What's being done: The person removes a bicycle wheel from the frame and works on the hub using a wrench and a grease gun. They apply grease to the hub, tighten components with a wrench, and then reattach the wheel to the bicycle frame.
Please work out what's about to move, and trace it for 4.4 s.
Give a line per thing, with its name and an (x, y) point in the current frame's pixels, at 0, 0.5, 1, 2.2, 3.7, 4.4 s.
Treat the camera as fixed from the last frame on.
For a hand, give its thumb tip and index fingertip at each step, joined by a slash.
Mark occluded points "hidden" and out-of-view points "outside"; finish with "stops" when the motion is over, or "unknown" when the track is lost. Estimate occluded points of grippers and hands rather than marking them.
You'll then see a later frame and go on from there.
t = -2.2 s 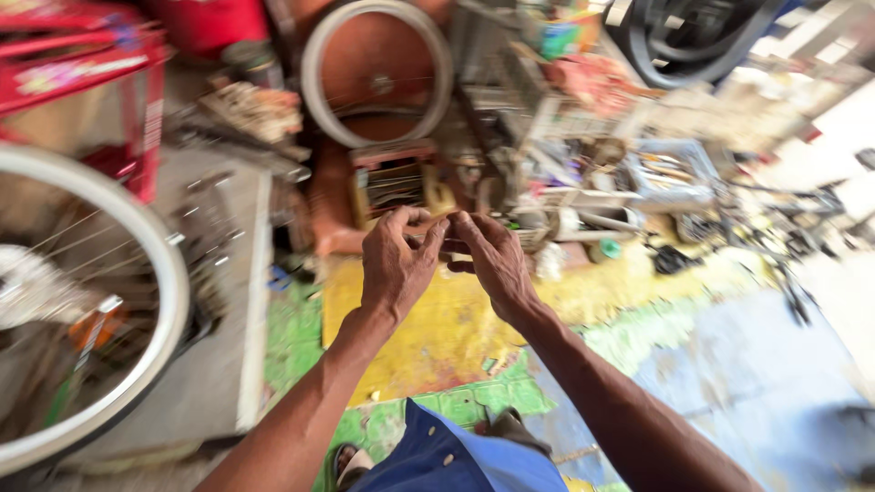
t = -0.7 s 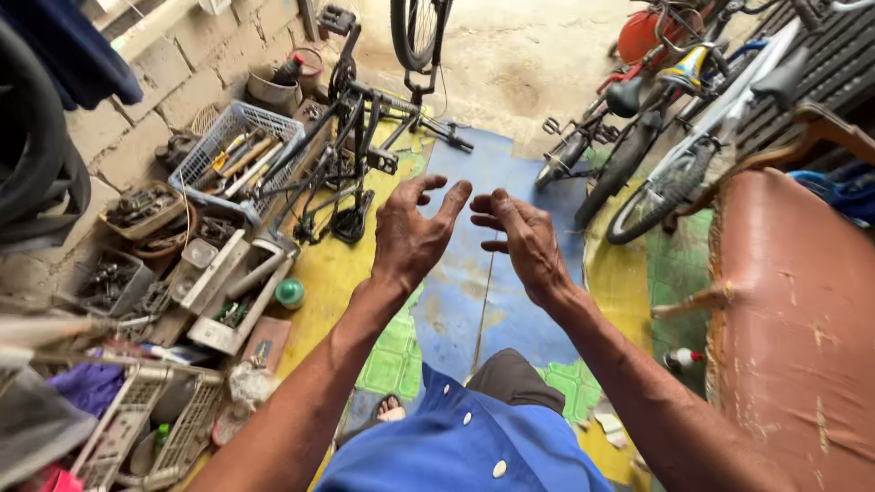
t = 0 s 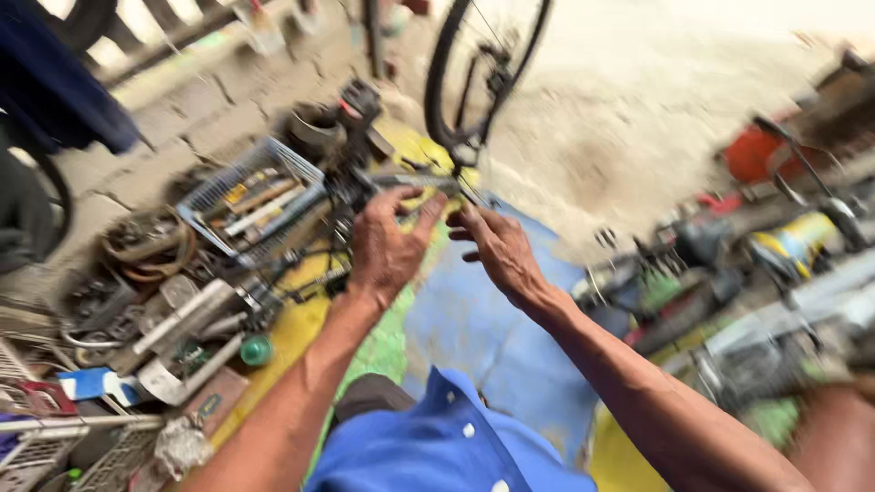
black oil bottle with thin nozzle: hidden outside outside outside outside (194, 461)
left hand: (438, 200)/(418, 193) (403, 78)/(384, 88) (346, 9)/(332, 25) (288, 92)/(278, 111) (285, 79)/(249, 97) (242, 433)/(204, 480)
right hand: (467, 213)/(450, 221) (420, 87)/(410, 108) (353, 2)/(351, 30) outside outside (108, 453)/(135, 433)

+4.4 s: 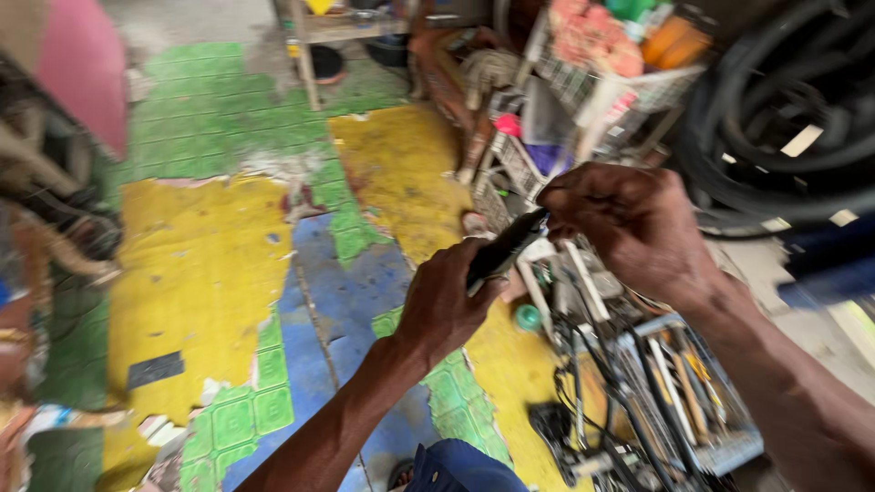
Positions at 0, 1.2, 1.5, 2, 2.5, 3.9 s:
black oil bottle with thin nozzle: (506, 249) outside outside outside outside outside
left hand: (508, 283)/(489, 250) outside outside outside outside outside
right hand: (553, 205)/(555, 223) outside outside outside outside outside

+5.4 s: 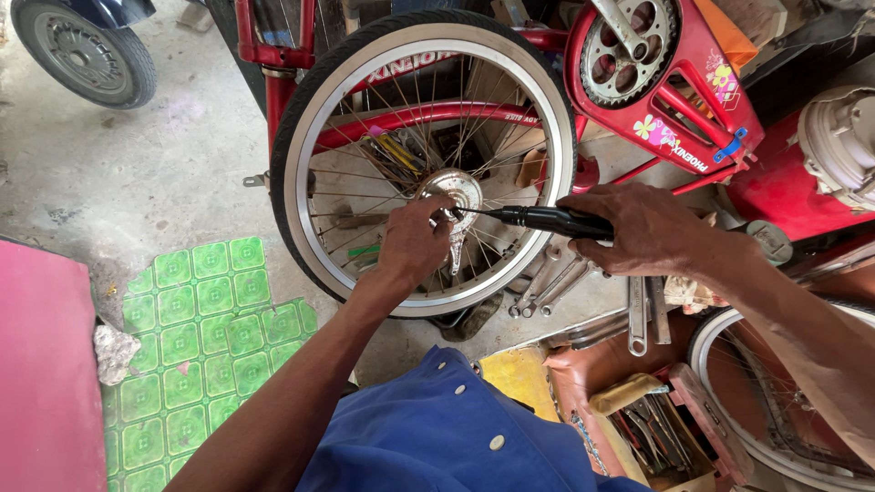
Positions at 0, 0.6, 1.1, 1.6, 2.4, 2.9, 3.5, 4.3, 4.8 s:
black oil bottle with thin nozzle: (558, 220) (546, 260) (591, 233) (742, 146) outside outside outside outside hidden
left hand: (444, 222)/(453, 203) (445, 221)/(447, 202) (468, 197)/(468, 182) (498, 185)/(497, 166) (429, 167)/(422, 149) (427, 165)/(419, 142) (391, 172)/(382, 152) (392, 158)/(384, 140) (424, 196)/(424, 170)
right hand: (577, 248)/(567, 212) (545, 291)/(541, 256) (574, 259)/(584, 241) (723, 162)/(732, 155) outside outside outside outside (490, 72)/(494, 72)

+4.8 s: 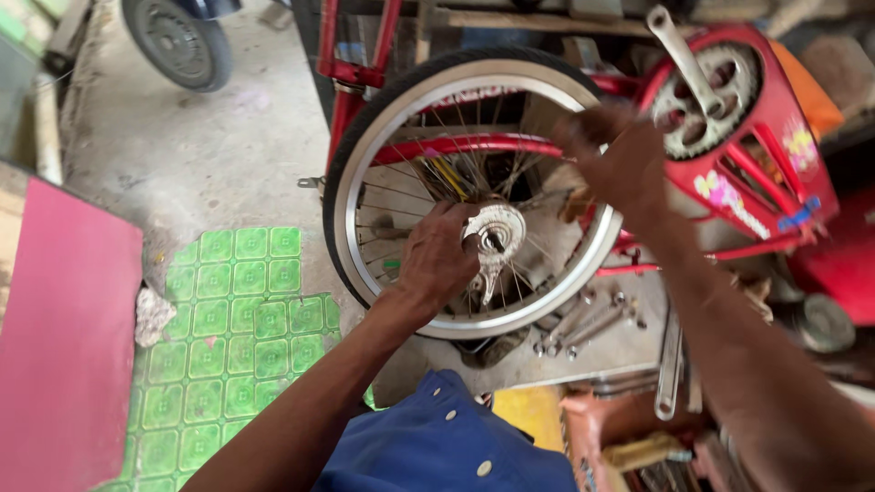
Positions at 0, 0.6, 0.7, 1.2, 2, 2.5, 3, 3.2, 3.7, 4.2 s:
silver combination wrench: (585, 325) (585, 325) (585, 325) (585, 325) (585, 325) (597, 332) (581, 278) (564, 249) (552, 161) (542, 177)
left hand: (474, 240)/(477, 214) (478, 253)/(483, 220) (474, 252)/(479, 217) (474, 251)/(482, 213) (464, 262)/(469, 231) (461, 233)/(462, 197) (445, 148)/(441, 104) (450, 127)/(448, 79) (488, 160)/(469, 133) (493, 161)/(478, 134)
right hand: (562, 128)/(565, 127) (502, 267)/(525, 252) (498, 264)/(523, 254) (537, 298)/(545, 298) (553, 309)/(585, 313) (596, 320)/(593, 333) (569, 278)/(567, 287) (547, 249)/(554, 250) (526, 160)/(534, 167) (533, 155)/(530, 152)

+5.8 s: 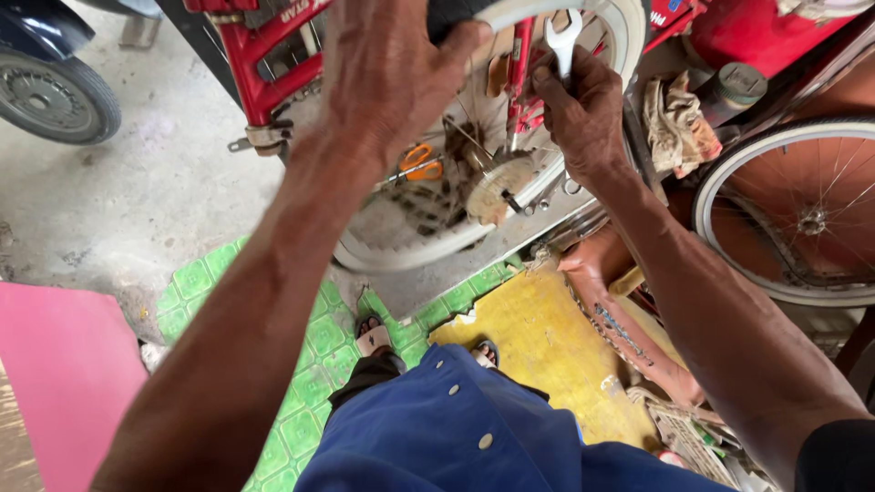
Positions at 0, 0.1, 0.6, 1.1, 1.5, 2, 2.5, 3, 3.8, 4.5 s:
bicycle wheel with drum brake hub: (472, 144) (479, 146) (466, 135) (502, 139) (520, 156) (530, 164) (521, 171) (505, 164) (526, 185) (553, 197)
silver combination wrench: (567, 89) (573, 91) (544, 91) (574, 99) (591, 121) (598, 135) (589, 132) (624, 196) (581, 255) (590, 289)
left hand: (486, 34)/outside (488, 35)/outside (478, 45)/outside (529, 78)/(489, 28) (586, 116)/(549, 46) (567, 48)/(570, 74) (531, 150)/(527, 137) (532, 154)/(513, 165) (486, 137)/(492, 148) (497, 174)/(484, 183)
right hand: (537, 72)/(532, 68) (544, 73)/(538, 70) (514, 67)/(507, 67) (543, 74)/(538, 71) (559, 94)/(554, 91) (569, 105)/(565, 120) (563, 114)/(561, 114) (606, 172)/(611, 183) (564, 214)/(556, 231) (583, 228)/(577, 235)

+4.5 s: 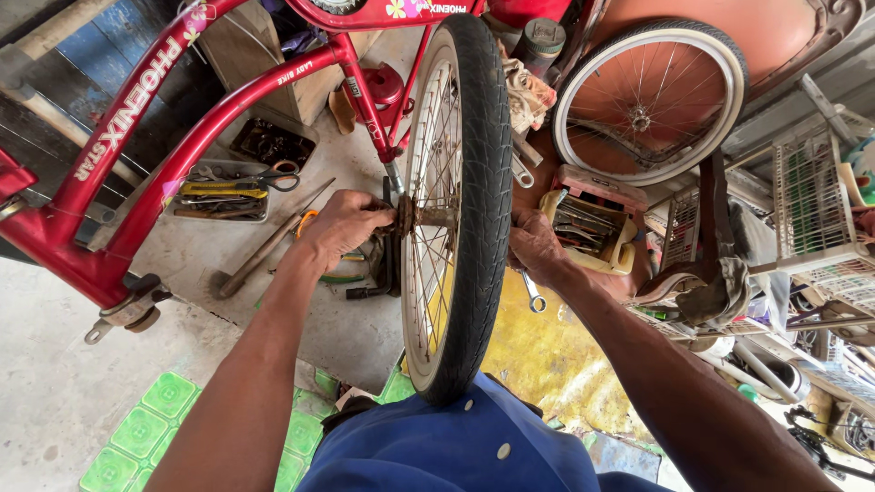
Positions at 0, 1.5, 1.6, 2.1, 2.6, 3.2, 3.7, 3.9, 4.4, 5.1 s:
bicycle wheel with drum brake hub: (455, 212) (456, 230) (457, 231) (463, 236) (459, 234) (454, 235) (458, 237) (460, 235) (452, 222) (439, 205)
silver combination wrench: (524, 271) (523, 283) (524, 284) (528, 287) (527, 287) (521, 271) (527, 286) (532, 285) (520, 258) (513, 243)
left hand: (394, 215)/(386, 226) (257, 236)/(247, 213) (253, 238)/(247, 210) (255, 235)/(246, 200) (261, 226)/(258, 211) (248, 224)/(251, 213) (248, 215)/(249, 217) (234, 223)/(232, 219) (255, 201)/(247, 184) (289, 187)/(279, 192)
right hand: (492, 223)/(489, 231) (492, 237)/(488, 245) (493, 237)/(489, 244) (500, 231)/(492, 244) (496, 232)/(490, 248) (500, 243)/(498, 252) (494, 239)/(487, 245) (496, 240)/(489, 244) (497, 228)/(507, 247) (480, 215)/(481, 232)

